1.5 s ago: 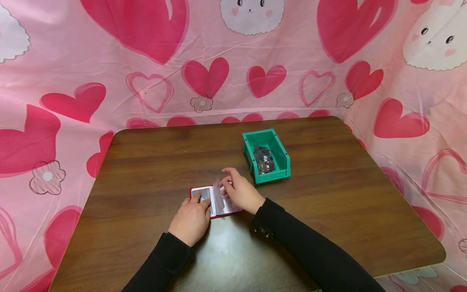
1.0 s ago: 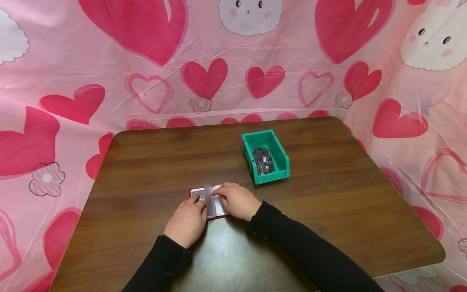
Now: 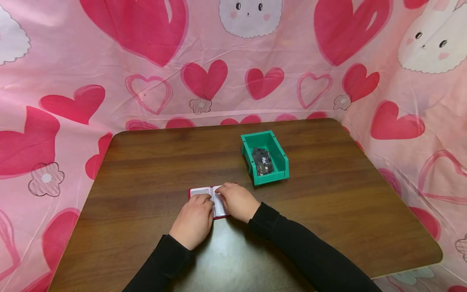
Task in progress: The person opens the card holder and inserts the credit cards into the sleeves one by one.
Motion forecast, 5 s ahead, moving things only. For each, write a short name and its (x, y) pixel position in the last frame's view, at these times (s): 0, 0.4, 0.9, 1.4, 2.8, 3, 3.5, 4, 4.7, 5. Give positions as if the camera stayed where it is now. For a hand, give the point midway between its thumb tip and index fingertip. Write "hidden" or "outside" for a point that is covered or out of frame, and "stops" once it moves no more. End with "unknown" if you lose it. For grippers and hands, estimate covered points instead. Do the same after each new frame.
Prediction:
black VIP card: (264, 163) (264, 163) (262, 162) (260, 162) (266, 156) (267, 148) (245, 156) (225, 187) (220, 198) (218, 199)
left hand: (210, 210) (217, 213) (218, 214) (217, 214) (218, 215) (218, 214) (218, 215) (215, 213) (204, 210) (204, 210)
right hand: (213, 198) (215, 195) (249, 156) (260, 161) (265, 150) (269, 141) (247, 146) (224, 178) (218, 190) (215, 191)

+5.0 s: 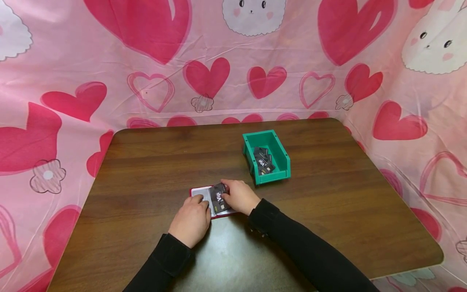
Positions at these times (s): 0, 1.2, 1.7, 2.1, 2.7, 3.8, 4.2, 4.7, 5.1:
black VIP card: (220, 198) (206, 200) (203, 200) (203, 200) (203, 201) hidden hidden hidden hidden
left hand: (206, 209) (204, 205) (206, 207) (206, 208) (206, 208) (192, 203) (205, 205) (219, 213) (220, 213)
right hand: (217, 190) (208, 193) (212, 196) (224, 197) (218, 182) (210, 202) (214, 199) (218, 196) (231, 176)

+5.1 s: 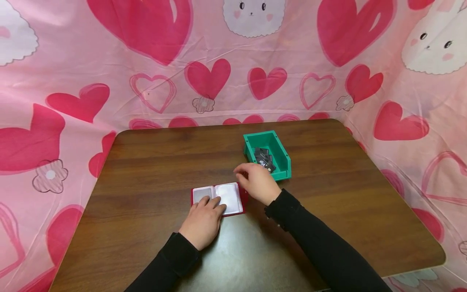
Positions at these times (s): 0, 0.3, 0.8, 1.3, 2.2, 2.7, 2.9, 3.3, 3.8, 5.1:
black VIP card: (266, 162) (265, 162) (263, 161) (263, 160) (263, 144) (231, 180) (227, 188) (223, 196) (219, 198) (208, 200)
right hand: (232, 176) (255, 157) (263, 162) (263, 161) (263, 138) (227, 172) (223, 178) (220, 187) (217, 190) (209, 194)

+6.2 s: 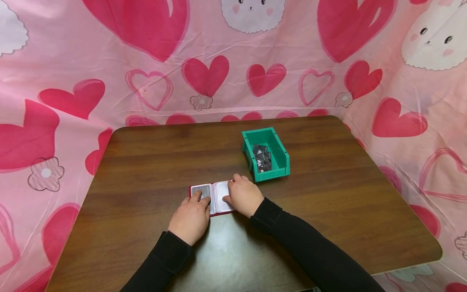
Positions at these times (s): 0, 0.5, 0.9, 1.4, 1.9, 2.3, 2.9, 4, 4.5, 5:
left hand: (206, 206) (206, 206) (206, 205) (206, 205) (204, 205) (195, 204) (201, 204) (217, 210) (217, 210) unknown
right hand: (223, 195) (219, 194) (219, 178) (220, 183) (213, 194) (212, 197) (212, 196) (228, 173) (258, 159) (259, 160)

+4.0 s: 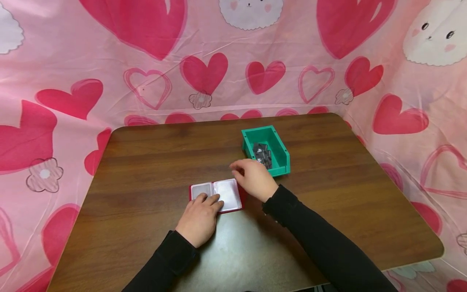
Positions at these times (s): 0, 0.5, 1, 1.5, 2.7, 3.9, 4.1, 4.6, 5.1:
black VIP card: (264, 158) (264, 158) (260, 155) (261, 154) (228, 178) (219, 194) (216, 195) (209, 197) (205, 197)
right hand: (228, 172) (258, 157) (259, 159) (261, 157) (226, 169) (216, 185) (214, 187) (209, 189) (206, 192)

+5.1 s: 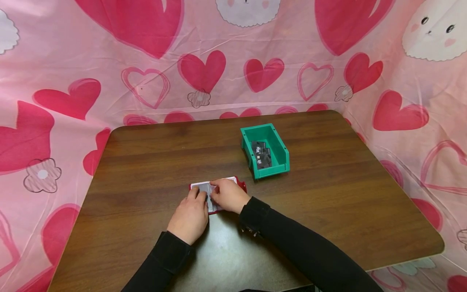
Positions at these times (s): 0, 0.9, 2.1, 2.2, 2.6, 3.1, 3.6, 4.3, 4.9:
left hand: (203, 200) (206, 204) (206, 203) (205, 203) (197, 202) (192, 197) (214, 206) (219, 209) (218, 210)
right hand: (206, 191) (221, 193) (214, 188) (213, 190) (211, 195) (210, 197) (216, 191) (230, 164) (257, 154)

